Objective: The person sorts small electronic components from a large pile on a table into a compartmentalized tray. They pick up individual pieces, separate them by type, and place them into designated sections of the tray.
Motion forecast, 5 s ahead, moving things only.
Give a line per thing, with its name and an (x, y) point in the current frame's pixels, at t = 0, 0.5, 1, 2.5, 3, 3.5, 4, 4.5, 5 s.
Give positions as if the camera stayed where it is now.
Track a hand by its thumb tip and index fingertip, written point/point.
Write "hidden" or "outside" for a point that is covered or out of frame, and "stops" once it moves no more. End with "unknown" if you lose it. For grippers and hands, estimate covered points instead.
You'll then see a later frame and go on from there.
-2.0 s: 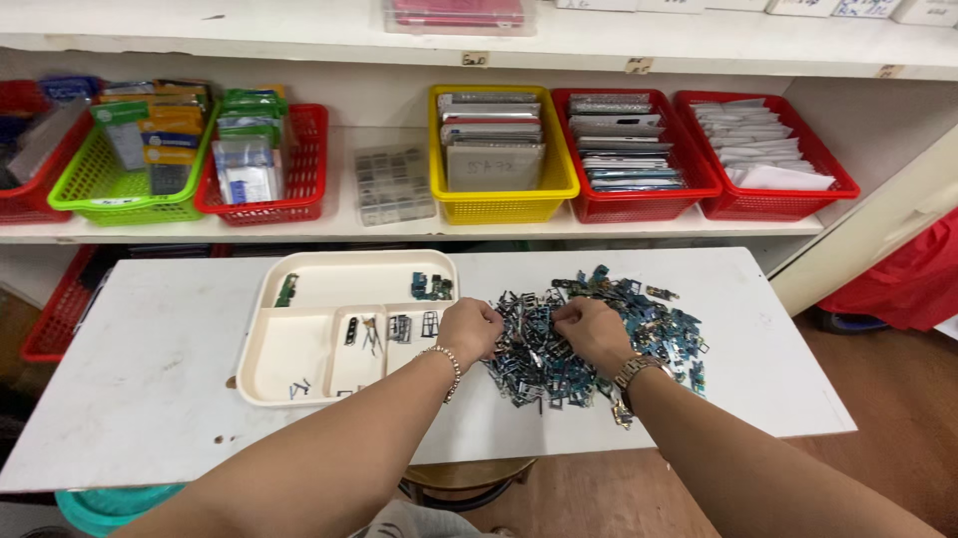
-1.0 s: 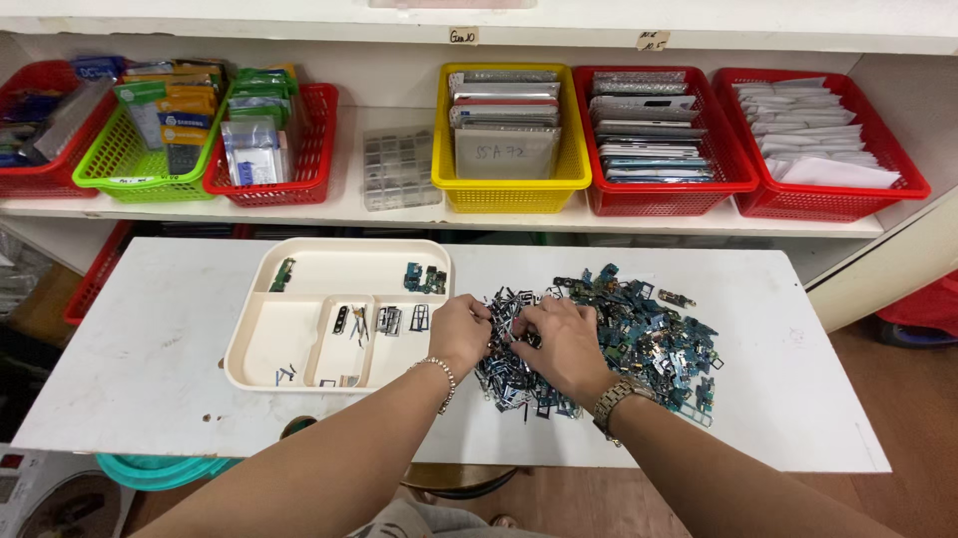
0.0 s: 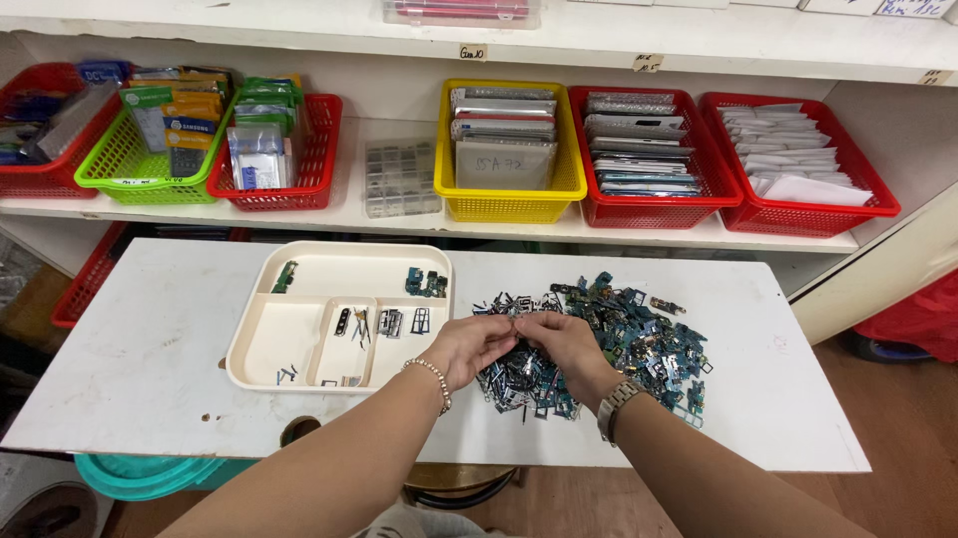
thin dark strip: (515, 324) (522, 313) (476, 314) hidden hidden (304, 328) stops
left hand: (507, 323)/(512, 322) (513, 315)/(515, 317) (469, 318)/(470, 322) (262, 329)/(274, 332) (334, 294)/(342, 299) (497, 337)/(501, 336) (509, 363)/(504, 345) (503, 358)/(500, 350) (513, 327)/(513, 334)
right hand: (520, 323)/(515, 325) (537, 314)/(529, 313) (476, 329)/(477, 332) (292, 352)/(302, 352) (348, 322)/(344, 313) (545, 345)/(548, 337) (527, 350)/(534, 337) (519, 365)/(518, 343) (522, 329)/(516, 319)

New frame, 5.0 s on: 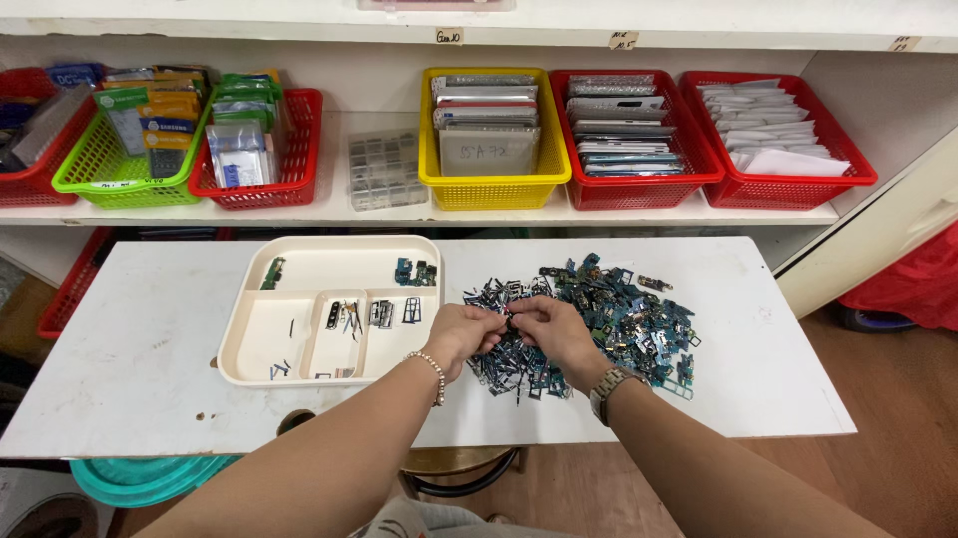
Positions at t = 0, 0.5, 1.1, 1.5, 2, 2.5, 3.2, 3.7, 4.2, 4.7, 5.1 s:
small metal button piece: (506, 314) (503, 297) (511, 294) (507, 292) (505, 300) (386, 299) (281, 338) (291, 347) (301, 355) stops
left hand: (504, 317)/(504, 324) (497, 300)/(502, 306) (497, 292)/(504, 296) (502, 304)/(504, 305) (501, 306)/(504, 306) (376, 305)/(378, 304) (265, 335)/(270, 336) (306, 317)/(311, 321) (456, 303)/(460, 308) (512, 305)/(495, 312) (515, 307)/(504, 310)
right hand: (513, 318)/(506, 309) (516, 297)/(506, 295) (529, 289)/(516, 296) (517, 297)/(511, 299) (516, 304)/(510, 303) (397, 294)/(392, 302) (282, 330)/(287, 337) (314, 308)/(318, 312) (486, 307)/(486, 305) (537, 323)/(536, 321) (547, 324)/(543, 323)

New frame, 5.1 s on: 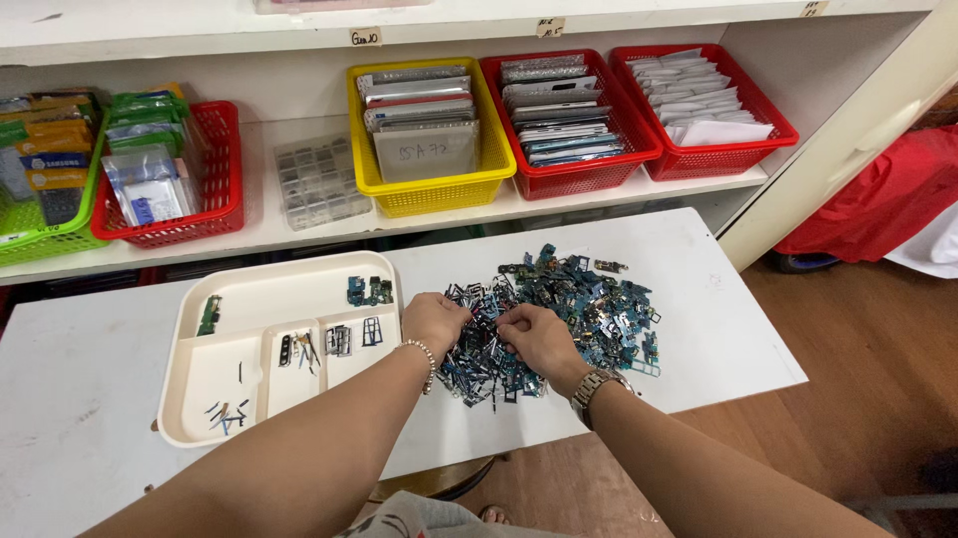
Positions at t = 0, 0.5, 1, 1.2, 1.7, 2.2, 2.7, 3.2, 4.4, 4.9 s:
thin red strip: hidden hidden hidden (466, 312) (474, 299) (506, 311) (499, 296) (490, 298) (303, 331) (304, 337)
thin silver strip: hidden hidden hidden hidden hidden (477, 309) (494, 310) (493, 314) (311, 341) (317, 347)
left hand: (469, 314)/(458, 319) (473, 310)/(459, 313) (474, 308)/(469, 310) (470, 294)/(470, 296) (472, 287)/(469, 294) (469, 301)/(474, 304) (487, 299)/(488, 302) (494, 307)/(491, 309) (292, 356)/(293, 361) (298, 355)/(305, 346)
right hand: (502, 330)/(499, 329) (500, 318)/(498, 318) (502, 316)/(499, 316) (498, 308)/(493, 306) (477, 308)/(479, 303) (513, 325)/(516, 311) (501, 313)/(498, 305) (501, 312)/(499, 308) (307, 321)/(307, 326) (314, 306)/(315, 315)

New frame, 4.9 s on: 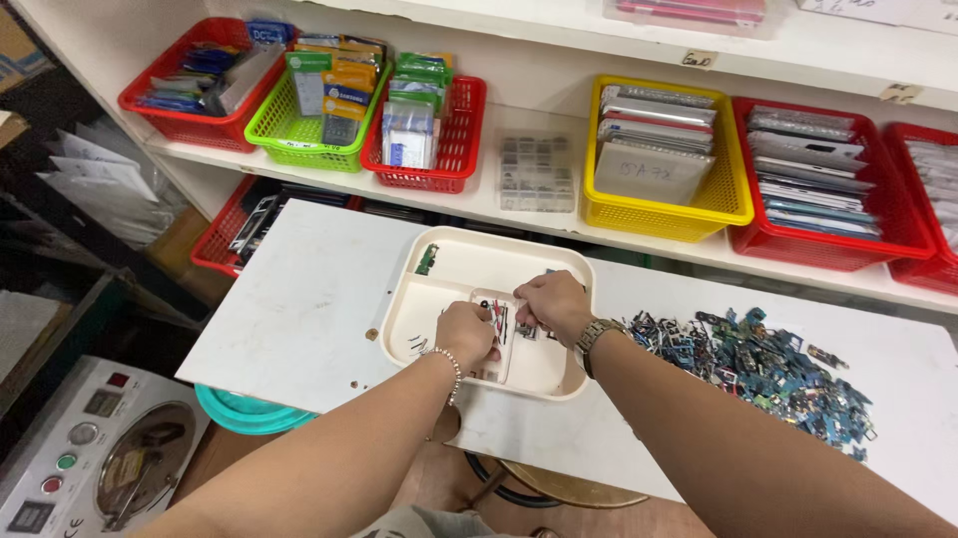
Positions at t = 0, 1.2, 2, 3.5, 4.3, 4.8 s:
black SIM tray: hidden hidden hidden hidden (731, 362) (669, 351)
left hand: (490, 330)/(495, 323) (665, 360)/(668, 354) (645, 381)/(639, 368) (697, 367)/(689, 362) (680, 356)/(677, 357) (649, 343)/(649, 343)
right hand: (520, 292)/(515, 300) (724, 414)/(730, 387) (691, 396)/(695, 373) (714, 361)/(705, 355) (740, 367)/(742, 363) (694, 340)/(679, 343)

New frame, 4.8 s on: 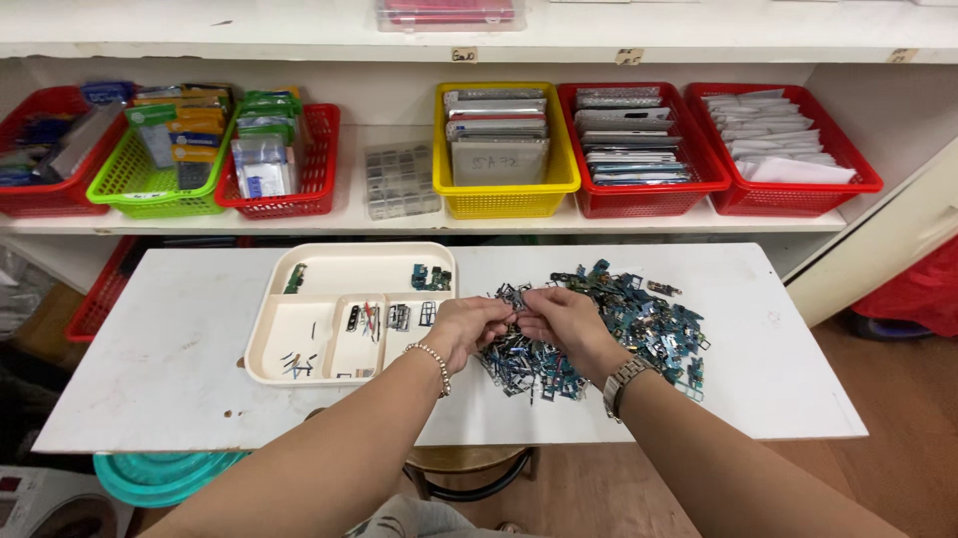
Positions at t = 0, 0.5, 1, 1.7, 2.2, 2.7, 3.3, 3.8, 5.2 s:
black SIM tray: (518, 311) (382, 333) (347, 357) (352, 371) stops
second black SIM tray: hidden hidden hidden hidden hidden hidden hidden (546, 316) (392, 329)
left hand: (507, 309)/(509, 309) (339, 320)/(350, 321) (323, 327)/(334, 330) (500, 312)/(505, 317) (541, 328)/(531, 322) (527, 319)/(529, 315) (517, 330)/(520, 326) (534, 316)/(534, 316) (354, 308)/(358, 317)
right hand: (531, 295)/(523, 301) (395, 332)/(393, 330) (352, 348)/(349, 347) (534, 315)/(536, 309) (557, 329)/(572, 319) (560, 348)/(564, 329) (571, 326)/(571, 313) (553, 318)/(554, 322) (402, 325)/(411, 319)

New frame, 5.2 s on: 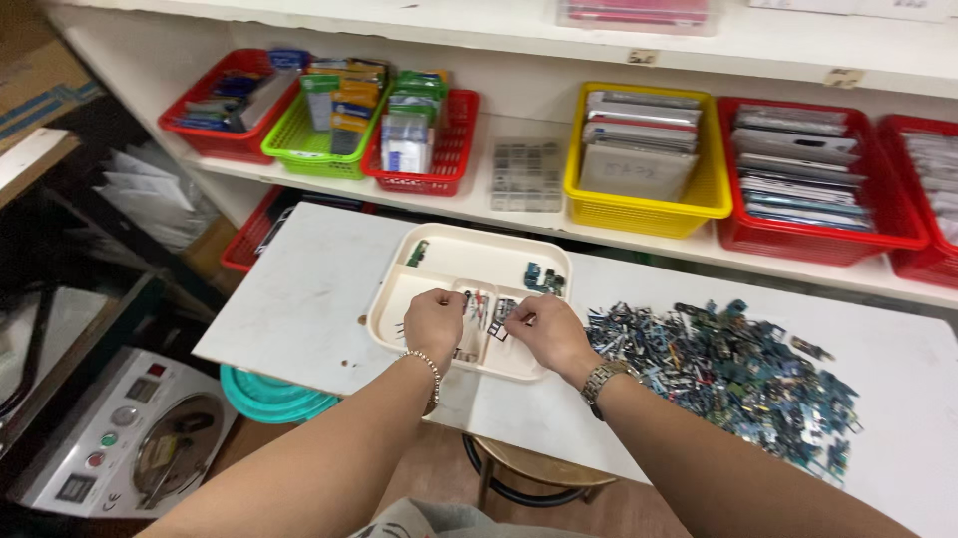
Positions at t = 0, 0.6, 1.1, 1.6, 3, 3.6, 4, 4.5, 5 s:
second black SIM tray: (498, 329) (453, 346) (452, 356) stops
gray SIM tray: hidden hidden hidden hidden (532, 314) (492, 300) (496, 306) (501, 315) (501, 315)
left hand: (460, 298)/(461, 307) (434, 300)/(443, 307) (569, 310)/(574, 318) (594, 336)/(594, 336) (512, 295)/(512, 295) (477, 298)/(481, 301) (520, 285)/(518, 287) (628, 340)/(627, 335) (645, 350)/(644, 335)
right hand: (505, 325)/(513, 321) (457, 334)/(465, 343) (621, 340)/(625, 337) (622, 379)/(630, 361) (542, 301)/(537, 301) (488, 289)/(487, 289) (537, 282)/(540, 280) (661, 344)/(664, 336) (679, 360)/(688, 350)

